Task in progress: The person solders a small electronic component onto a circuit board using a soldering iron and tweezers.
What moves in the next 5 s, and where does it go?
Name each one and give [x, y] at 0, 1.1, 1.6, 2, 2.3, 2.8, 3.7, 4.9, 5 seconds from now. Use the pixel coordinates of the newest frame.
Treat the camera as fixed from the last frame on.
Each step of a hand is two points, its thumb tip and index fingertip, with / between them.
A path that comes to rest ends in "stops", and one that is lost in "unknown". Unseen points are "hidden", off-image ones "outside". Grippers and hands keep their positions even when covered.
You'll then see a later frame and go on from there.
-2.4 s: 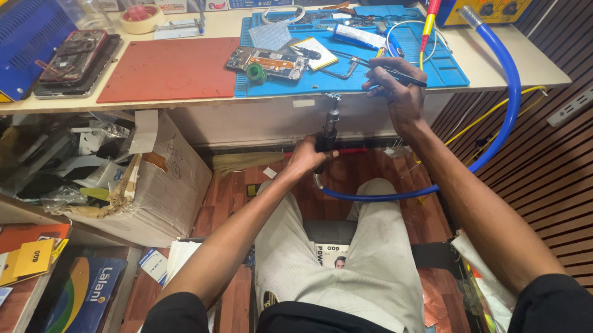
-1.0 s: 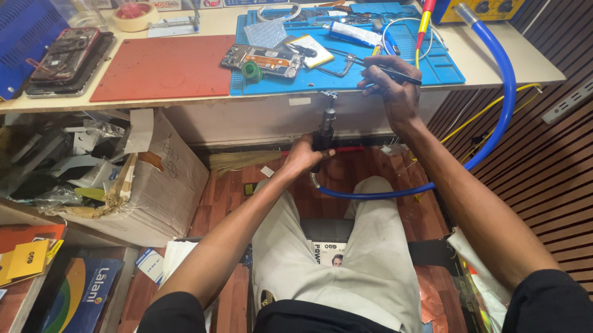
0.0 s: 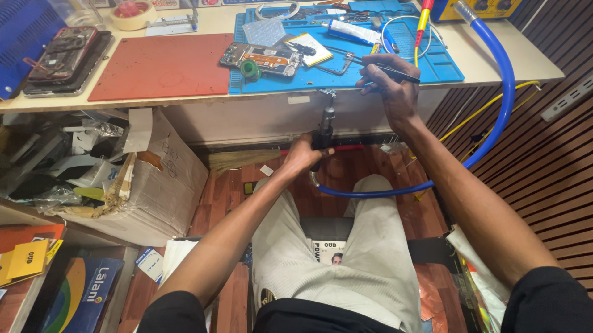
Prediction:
left hand: [333, 151]/[322, 141] [329, 151]/[321, 138] [321, 155]/[318, 135] stops

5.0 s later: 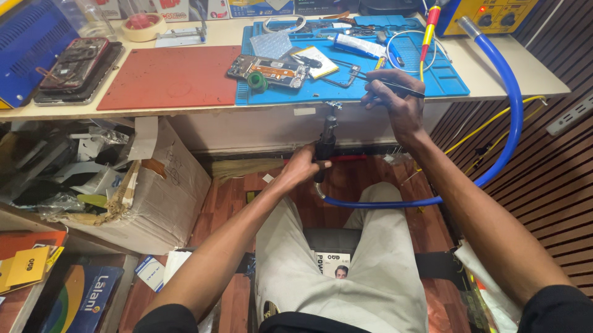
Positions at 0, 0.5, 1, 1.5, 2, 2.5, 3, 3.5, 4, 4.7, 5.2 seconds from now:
left hand: [330, 163]/[323, 148] [330, 165]/[321, 158] stops
right hand: [374, 82]/[368, 75] [375, 83]/[369, 75] [374, 82]/[368, 75] [376, 79]/[369, 76] [365, 91]/[373, 86] stops

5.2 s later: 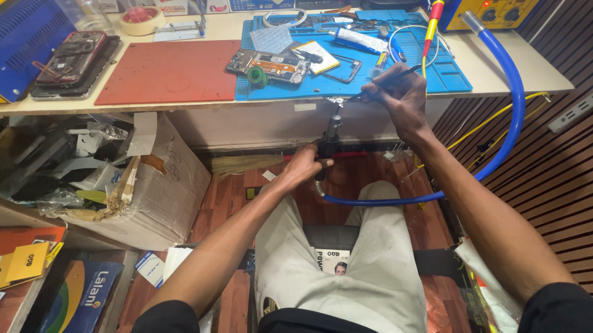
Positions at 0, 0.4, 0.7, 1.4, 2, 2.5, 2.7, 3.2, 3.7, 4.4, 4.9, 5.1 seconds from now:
dark metal tweezers: [385, 81] [384, 81] [385, 80] [383, 83] [381, 84] [381, 83] [381, 83] [381, 82] [376, 83] [352, 97] [350, 90] [360, 83]
right hand: [368, 87]/[377, 83] [367, 87]/[376, 85] [367, 87]/[376, 85] [366, 85]/[372, 82] [364, 88]/[371, 85] [364, 87]/[371, 84] [364, 88]/[371, 85] [364, 86]/[372, 82] [355, 83]/[363, 73] [337, 99]/[339, 92] [341, 87]/[345, 83] [347, 81]/[354, 79]

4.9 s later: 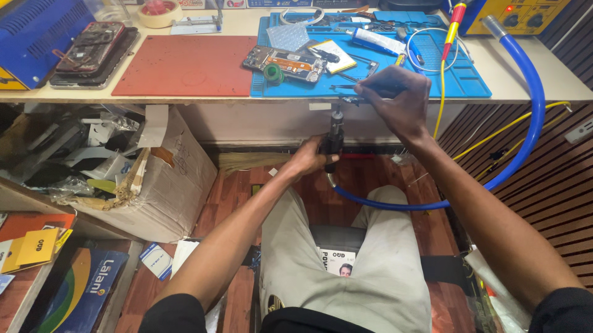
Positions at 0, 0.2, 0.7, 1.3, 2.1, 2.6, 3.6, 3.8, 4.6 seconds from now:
black hot air gun with blue hose: [335, 140] [336, 135] [318, 121] [313, 116] [308, 114] stops
dark metal tweezers: [368, 89] [378, 82] [393, 77] [386, 87] [389, 87] [396, 84] [375, 97] [375, 98] [334, 149]
left hand: [337, 158]/[336, 149] [340, 156]/[339, 146] [343, 121]/[339, 120] [339, 108]/[333, 98] [335, 109]/[332, 107] [336, 110]/[339, 106] stops
right hand: [358, 86]/[363, 82] [366, 80]/[373, 78] [389, 74]/[391, 72] [378, 86]/[381, 86] [378, 89]/[378, 80] [376, 91]/[373, 78] [365, 102]/[368, 93] [366, 103]/[367, 95] [346, 142]/[333, 136]

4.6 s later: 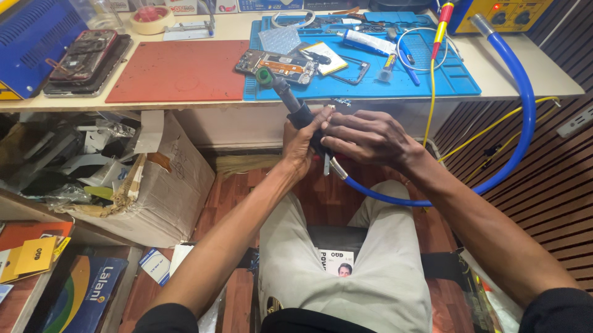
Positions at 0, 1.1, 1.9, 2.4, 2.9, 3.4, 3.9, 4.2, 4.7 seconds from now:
black hot air gun with blue hose: [300, 117] [299, 112] [310, 118] [324, 120] [326, 114] [324, 112] [332, 113] [366, 93] [376, 89]
dark metal tweezers: [327, 150] [331, 144] [359, 100] [352, 105] [346, 98] [341, 88] [346, 89] [335, 100] [324, 93]
left hand: [327, 111]/[329, 112] [326, 109]/[326, 103] [335, 115]/[340, 108] [354, 128]/[359, 109] [355, 117]/[356, 103] [346, 119]/[350, 97] [357, 126]/[355, 97] [322, 94]/[344, 101] [331, 96]/[329, 103]
right hand: [339, 143]/[325, 138] [337, 122]/[333, 136] [362, 89]/[363, 95] [355, 97]/[357, 105] [363, 88]/[362, 91] [344, 138]/[344, 118] [337, 145]/[340, 121] [357, 122]/[357, 91] [370, 112]/[366, 87]

